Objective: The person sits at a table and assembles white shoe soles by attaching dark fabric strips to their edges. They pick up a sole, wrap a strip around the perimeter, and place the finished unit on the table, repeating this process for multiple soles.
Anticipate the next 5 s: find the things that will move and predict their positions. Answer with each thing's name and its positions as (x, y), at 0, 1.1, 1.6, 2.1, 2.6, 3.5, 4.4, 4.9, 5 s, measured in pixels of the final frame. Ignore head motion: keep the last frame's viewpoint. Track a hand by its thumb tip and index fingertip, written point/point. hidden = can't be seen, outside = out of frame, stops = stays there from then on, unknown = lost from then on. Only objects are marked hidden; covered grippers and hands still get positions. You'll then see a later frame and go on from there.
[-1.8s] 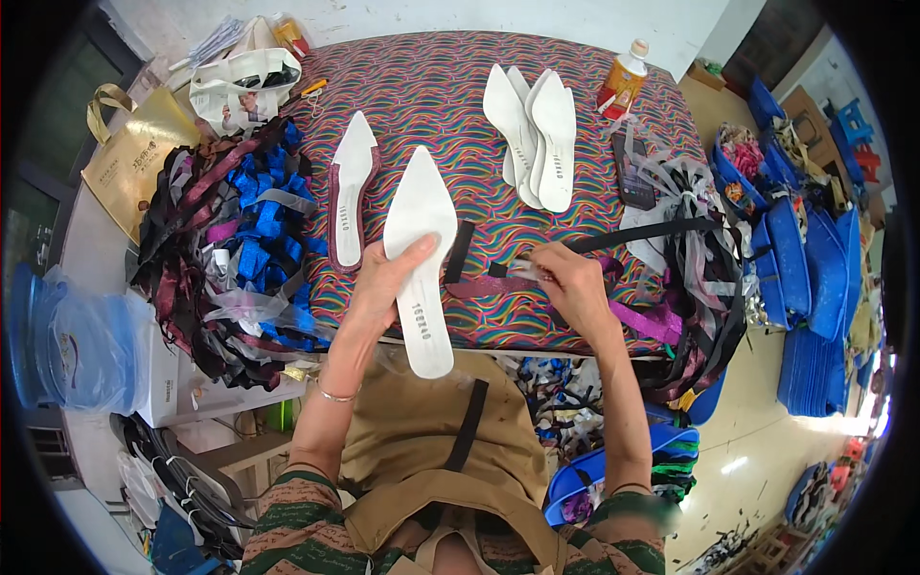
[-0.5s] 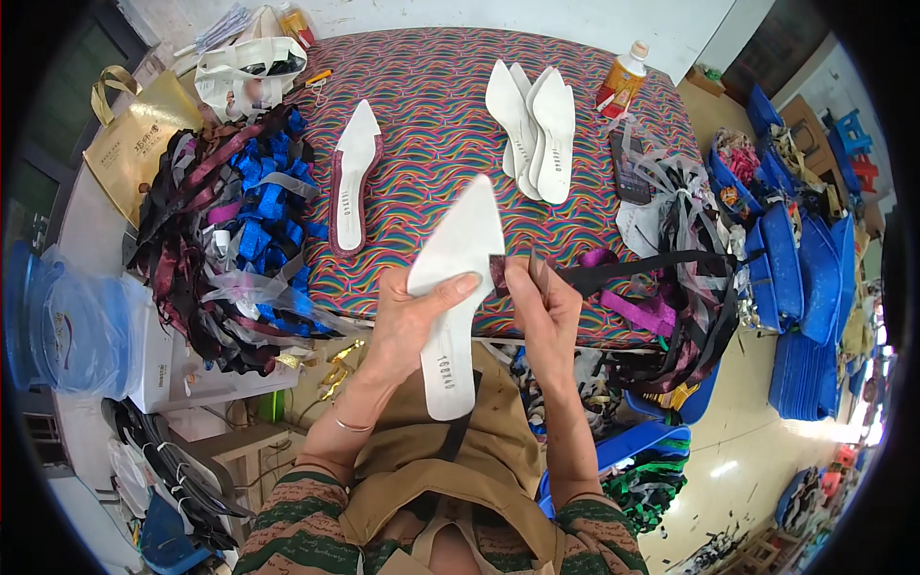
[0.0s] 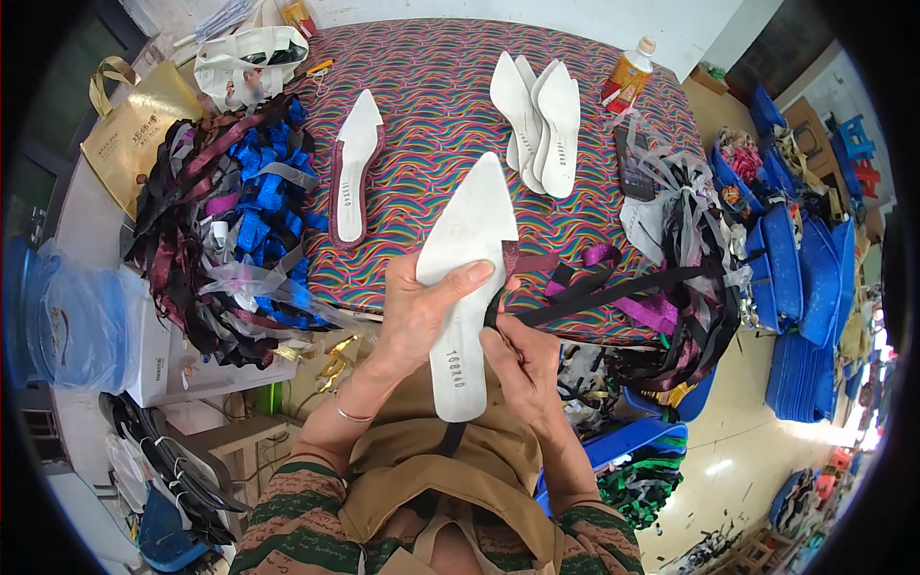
white pointed shoe sole: (464, 285) (500, 288) (396, 227) (392, 249) (489, 328) (467, 336) (431, 247) (451, 259) (452, 259)
maroon and black fabric strip: (506, 295) (517, 304) (430, 236) (412, 233) (512, 313) (473, 206) (504, 268) (526, 242) (517, 238)
small metal thread snips: hidden (571, 294) (512, 368) (523, 368) (568, 345) (501, 374) hidden hidden hidden
left hand: (487, 271)/(496, 252) (517, 334)/(525, 315) (442, 249)/(454, 243) (422, 236)/(455, 248) (483, 384)/(493, 305) (484, 249)/(504, 277) (413, 181)/(443, 189) (426, 204)/(443, 209) (427, 206)/(443, 211)
right hand: (485, 330)/(494, 341) (536, 292)/(530, 297) (508, 358)/(509, 336) (492, 347)/(501, 333) (536, 331)/(534, 317) (492, 346)/(497, 322) (594, 375)/(593, 366) (718, 201)/(718, 199) (611, 257)/(594, 251)

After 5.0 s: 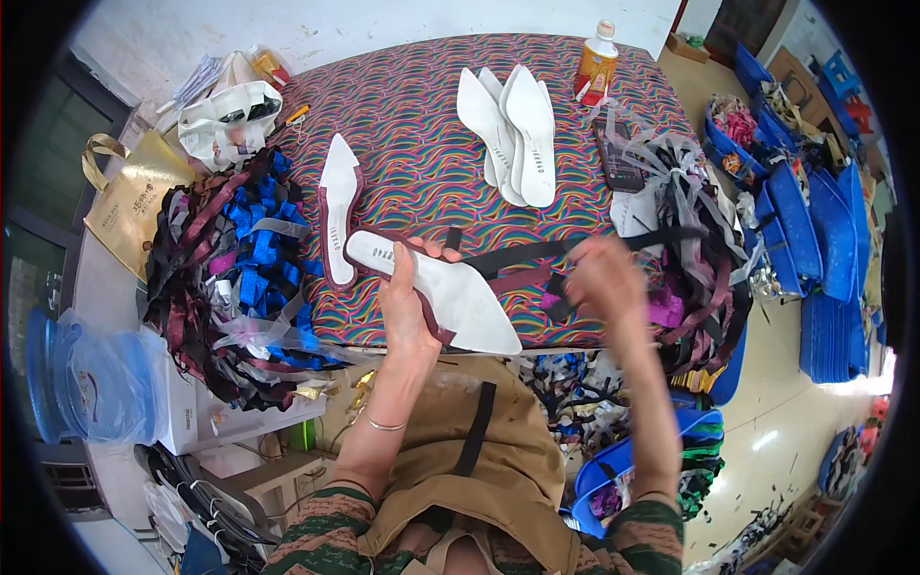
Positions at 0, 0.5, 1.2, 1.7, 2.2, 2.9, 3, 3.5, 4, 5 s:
white pointed shoe sole: (436, 290) (436, 308) (436, 324) (474, 348) (479, 332) (486, 330) (492, 323) (472, 337) (495, 295) (342, 195)
maroon and black fabric strip: (496, 259) (428, 265) (384, 237) (460, 237) (461, 209) (459, 204) (464, 197) (442, 252) (461, 166) (358, 199)
small metal thread snips: hidden (485, 286) (506, 275) (522, 266) (536, 367) (550, 358) (563, 353) (546, 372) (565, 329) (506, 275)
left hand: (402, 243)/(420, 245) (399, 259)/(419, 260) (437, 286)/(448, 290) (505, 338)/(511, 341) (413, 262)/(509, 256) (489, 324)/(506, 285) (482, 343)/(499, 337) (402, 243)/(447, 237) (480, 348)/(491, 322) (341, 224)/(325, 194)
right hand: (591, 263)/(576, 259) (497, 304)/(489, 305) (504, 331)/(513, 339) (484, 282)/(496, 283) (506, 353)/(510, 351) (521, 344)/(522, 343) (527, 342)/(528, 340) (518, 353)/(523, 346) (531, 310)/(531, 311) (529, 275)/(519, 256)

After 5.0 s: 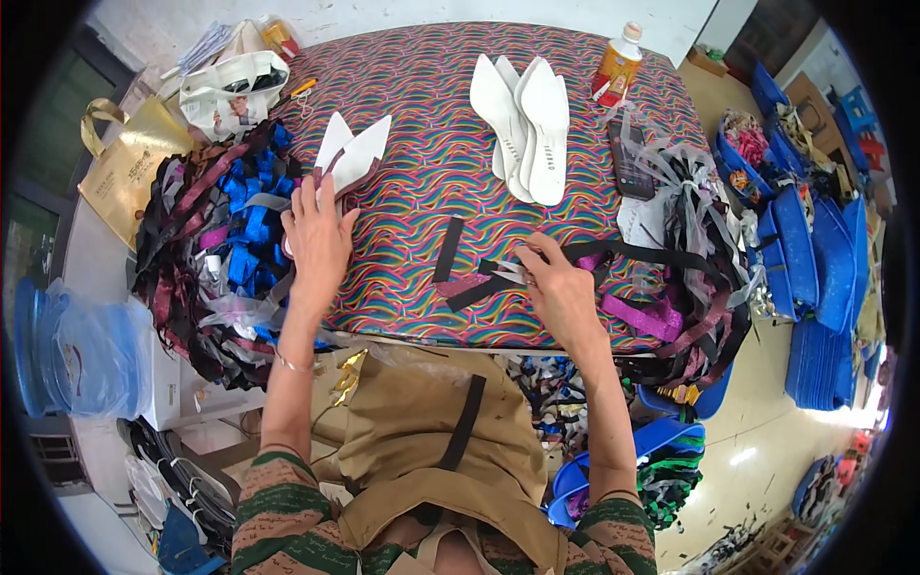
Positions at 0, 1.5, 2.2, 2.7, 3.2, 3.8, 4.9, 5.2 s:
white pointed shoe sole: (545, 132) (611, 65) (475, 296) (468, 311) (472, 314) (464, 302) (495, 296) (496, 306)
maroon and black fabric strip: (362, 178) (327, 214) stops
maroon and black fabric strip: (597, 249) (636, 134) (545, 285) (531, 299) (528, 300) (511, 306) (538, 290) (531, 309)
small metal thread snips: (509, 272) (675, 122) (602, 290) (584, 306) (596, 280) hidden (573, 310) (565, 319)
left hand: (342, 203)/(328, 171) (525, 196)/(522, 148) (459, 265)/(477, 250) (447, 282)/(469, 270) (457, 291)/(476, 280) (477, 264)/(500, 254) (530, 346)/(533, 344) (526, 357)/(531, 346)
right hand: (532, 274)/(524, 254) (643, 118)/(635, 125) (556, 285)/(558, 271) (541, 304)/(540, 278) (540, 301)/(535, 306) (505, 351)/(500, 334) (526, 307)/(525, 301) (528, 304)/(530, 308)

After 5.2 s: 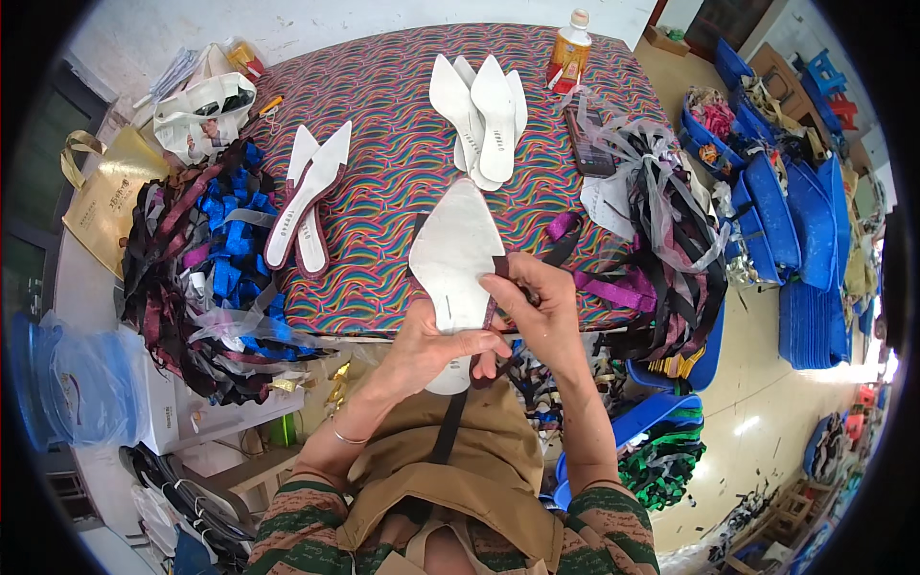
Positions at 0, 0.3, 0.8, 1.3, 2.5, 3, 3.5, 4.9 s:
white pointed shoe sole: (457, 285) (372, 236) (362, 271) (421, 355) (444, 353) (466, 318) (417, 283) (428, 299)
maroon and black fabric strip: (496, 287) (412, 231) (453, 290) (451, 334) (430, 235) (460, 180) (343, 150) (359, 180)
small metal thread snips: (530, 293) (492, 359) hidden hidden hidden (529, 328) (574, 326) (525, 317)
left hand: (496, 333)/(500, 323) (425, 248)/(432, 238) (368, 236)/(390, 235) (445, 389)/(451, 351) (451, 286)/(476, 270) (490, 317)/(506, 269) (427, 260)/(436, 245) (432, 260)/(434, 249)
right hand: (492, 283)/(495, 287) (498, 357)/(481, 322) (480, 332)/(477, 318) (493, 347)/(478, 331) (470, 351)/(471, 343) (478, 330)/(487, 329) (530, 336)/(522, 334) (496, 307)/(499, 313)

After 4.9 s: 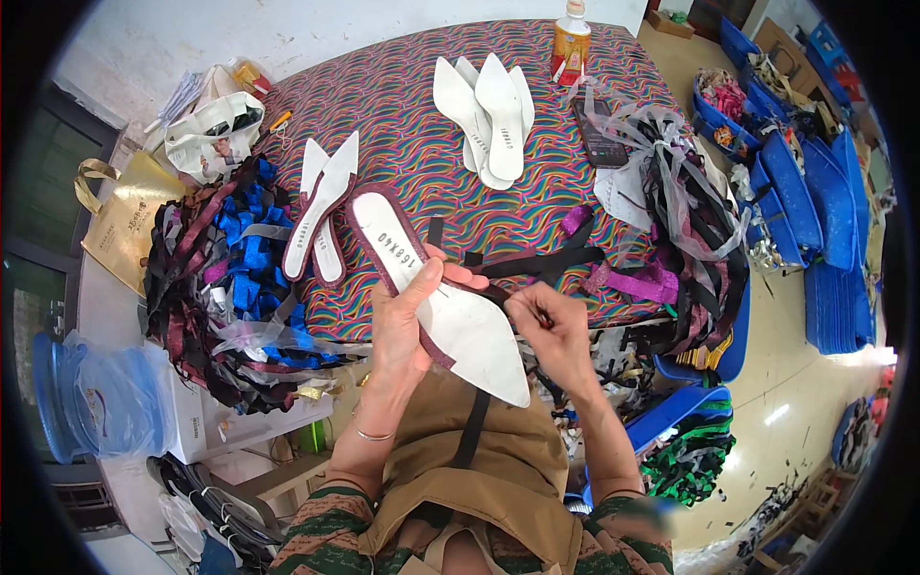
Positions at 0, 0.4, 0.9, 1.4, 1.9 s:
white pointed shoe sole: (440, 302) (443, 303) (453, 305) (481, 349) (462, 330)
maroon and black fabric strip: (365, 188) (381, 180) (413, 182) (492, 246) (453, 212)
small metal thread snips: (540, 316) (540, 322) (540, 329) (535, 271) (498, 314)
left hand: (442, 263)/(444, 252) (438, 267)/(457, 271) (487, 321)/(489, 257) (501, 367)/(516, 351) (460, 294)/(476, 315)
right hand: (511, 307)/(514, 313) (508, 319)/(516, 331) (507, 334)/(521, 347) (515, 288)/(518, 295) (471, 329)/(484, 298)

